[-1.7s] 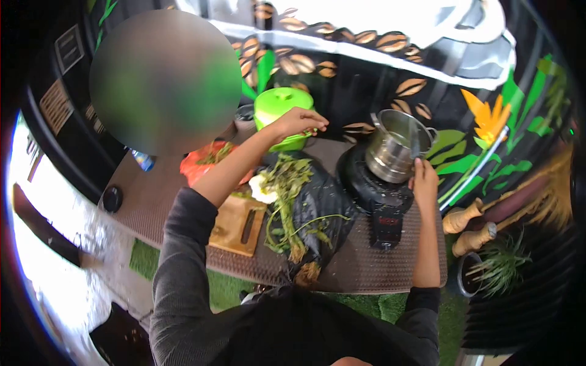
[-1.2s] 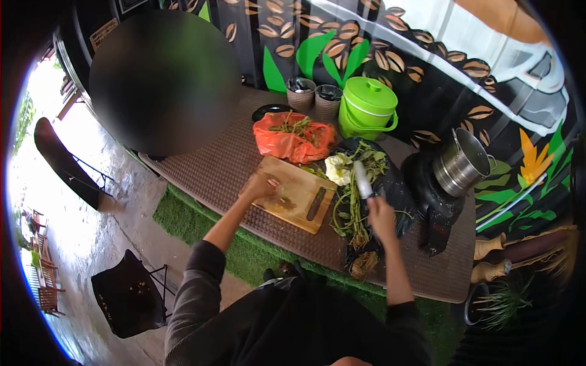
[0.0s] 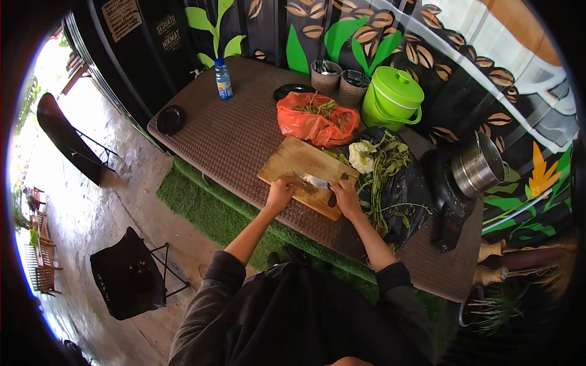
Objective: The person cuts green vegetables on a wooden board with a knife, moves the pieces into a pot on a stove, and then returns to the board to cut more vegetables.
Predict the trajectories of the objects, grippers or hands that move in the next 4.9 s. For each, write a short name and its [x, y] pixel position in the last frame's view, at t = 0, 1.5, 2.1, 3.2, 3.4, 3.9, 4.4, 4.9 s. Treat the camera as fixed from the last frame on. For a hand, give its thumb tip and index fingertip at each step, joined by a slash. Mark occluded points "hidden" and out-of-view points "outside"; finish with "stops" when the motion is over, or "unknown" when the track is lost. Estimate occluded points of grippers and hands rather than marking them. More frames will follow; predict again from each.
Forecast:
kitchen knife with black handle: [322, 184] [303, 191] [359, 183] [501, 191] [504, 198] [501, 177] [472, 188] [451, 197]
chopped green vegetable pieces: [300, 186] [296, 184] [354, 174] hidden hidden hidden hidden hidden
left hand: [296, 185]/[296, 180] [296, 183]/[296, 180] [322, 168]/[319, 165] [423, 174]/[422, 173] [417, 175]/[416, 174] [402, 174]/[405, 173] [364, 183]/[365, 177] [366, 184]/[365, 181]
right hand: [334, 187]/[331, 180] [308, 200]/[311, 196] [366, 190]/[363, 190] [497, 203]/[502, 194] [506, 208]/[510, 201] [501, 183]/[505, 179] [474, 199]/[477, 197] [454, 208]/[457, 207]

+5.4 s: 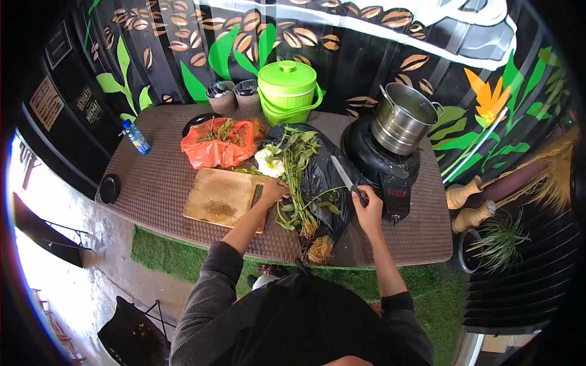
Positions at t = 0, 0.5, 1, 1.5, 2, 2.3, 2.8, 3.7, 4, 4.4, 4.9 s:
kitchen knife with black handle: [347, 180] [337, 187] [330, 188] [313, 177] [282, 157] [222, 117] [208, 149] [219, 199] [228, 196] [222, 208] [226, 211]
long green vegetable stem: hidden hidden hidden hidden hidden [234, 173] [205, 197] [210, 202] [212, 204] stops
leafy stem tip trimming: hidden hidden hidden hidden hidden hidden [203, 174] [211, 184] [210, 186] [216, 184] [216, 184]
left hand: [290, 186]/[288, 188] [290, 183]/[289, 186] [289, 167]/[288, 167] [292, 178]/[291, 175] [268, 186]/[266, 180] [232, 197]/[230, 187] [199, 197]/[199, 188] [204, 208]/[203, 199] [201, 208]/[203, 206] stops
right hand: [355, 190]/[360, 187] [345, 195]/[349, 192] [338, 195]/[340, 195] [317, 189]/[319, 185] [275, 171]/[278, 178] [226, 132]/[237, 132] [213, 155]/[218, 158] [224, 204]/[224, 197] [234, 199]/[236, 193] [228, 213]/[231, 208] [232, 215]/[236, 211]

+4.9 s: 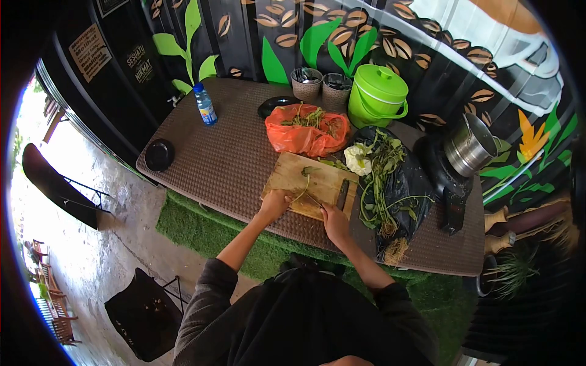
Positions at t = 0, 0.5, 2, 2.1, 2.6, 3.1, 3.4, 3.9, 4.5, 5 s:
kitchen knife with black handle: [316, 201] [315, 201] [349, 201] [348, 201] [340, 194] [344, 195] [342, 184] [340, 139] [336, 158] [335, 181]
long green vegetable stem: [300, 194] [300, 191] [290, 188] [290, 188] [290, 188] [290, 188] [290, 188] [290, 188] [282, 190] [290, 192]
left hand: [287, 196]/[290, 194] [291, 205]/[294, 203] [303, 158]/[298, 154] [297, 171]/[292, 171] [299, 181]/[297, 177] [326, 182]/[330, 180] [320, 170]/[326, 168] [293, 134]/[300, 124] [293, 177]/[291, 174] [297, 178]/[297, 176]
right hand: [323, 207]/[325, 203] [319, 204]/[322, 200] [356, 209]/[359, 206] [353, 204]/[355, 202] [348, 202]/[352, 197] [353, 203]/[355, 199] [351, 192]/[354, 188] [350, 146]/[352, 141] [344, 164]/[344, 164] [343, 186]/[345, 181]

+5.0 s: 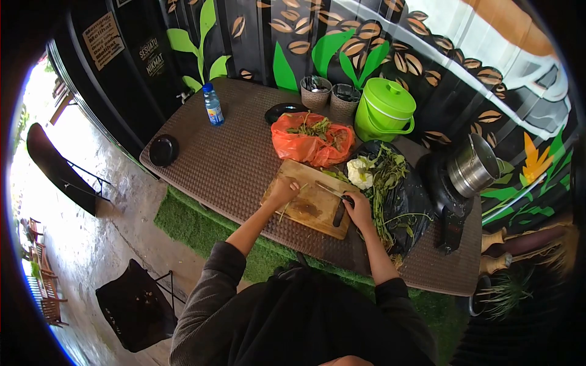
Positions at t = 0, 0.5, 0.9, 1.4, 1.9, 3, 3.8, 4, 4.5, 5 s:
kitchen knife with black handle: [335, 193] [346, 173] [348, 160] [327, 198] [322, 199] [322, 199] [326, 195] [327, 196] [324, 195] [333, 197]
long green vegetable stem: [290, 199] [298, 189] [296, 181] [297, 188] [298, 189] [300, 192] stops
left hand: [298, 186]/[298, 184] [291, 177]/[292, 177] [285, 171]/[286, 171] [291, 186]/[288, 185] [294, 191]/[291, 189] [296, 194]/[293, 192] [297, 196]/[295, 192] [298, 194]/[296, 189] [300, 198]/[297, 194] [295, 184]/[293, 178]
right hand: [343, 198]/[345, 193] [354, 180]/[356, 175] [354, 162]/[354, 164] [329, 199]/[332, 194] [326, 205]/[329, 201] [327, 206]/[330, 201] [334, 202]/[336, 198] [333, 201]/[336, 197] [328, 200]/[331, 194] [345, 202]/[346, 195]

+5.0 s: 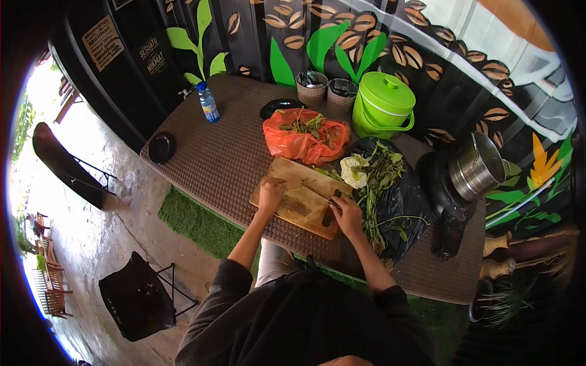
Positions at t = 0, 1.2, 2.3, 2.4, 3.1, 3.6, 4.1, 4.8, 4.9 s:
kitchen knife with black handle: [321, 197] [333, 157] [342, 160] [341, 159] [330, 185] [328, 201] [318, 206] stops
long green vegetable stem: [288, 192] [286, 195] [286, 195] [286, 195] [286, 195] [295, 191] [302, 187] stops
left hand: [283, 183]/[282, 176] [292, 166]/[291, 159] [294, 152]/[294, 151] [291, 131]/[292, 128] [289, 180]/[290, 177] [296, 184]/[296, 183] [295, 180]/[298, 180] stops
right hand: [333, 202]/[335, 195] [343, 166]/[345, 159] [354, 167]/[349, 169] [353, 167]/[349, 170] [339, 190]/[339, 191] [332, 207]/[331, 206] [321, 211]/[317, 203] [322, 209]/[319, 198] [323, 209]/[319, 197]

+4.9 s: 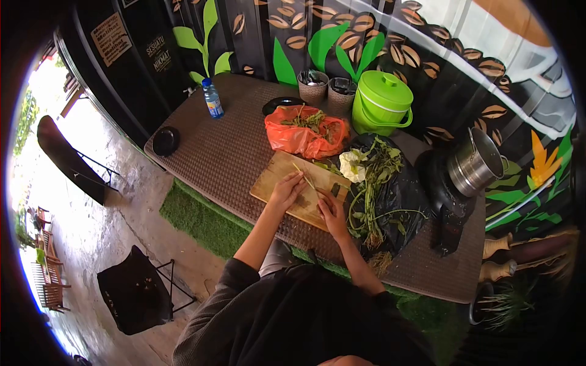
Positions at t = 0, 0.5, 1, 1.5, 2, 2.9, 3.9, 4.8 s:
kitchen knife with black handle: [317, 193] [318, 191] [316, 187] [316, 185] [317, 185] [321, 183] [318, 178] [305, 171]
long green vegetable stem: [304, 178] [311, 180] [310, 179] [312, 179] [314, 180] [326, 190] [321, 193] [296, 192]
left hand: [298, 172]/[300, 169] [303, 175]/[307, 173] [302, 176]/[306, 174] [308, 178]/[310, 177] [303, 170]/[306, 168] [312, 176]/[314, 176] [312, 177]/[315, 176] [294, 177]/[295, 170]
right hand: [320, 198]/[317, 187] [321, 196]/[318, 185] [321, 193]/[318, 182] [321, 191]/[319, 184] [323, 191]/[320, 187] [325, 190]/[324, 183] [322, 186]/[322, 180] [309, 175]/[309, 180]

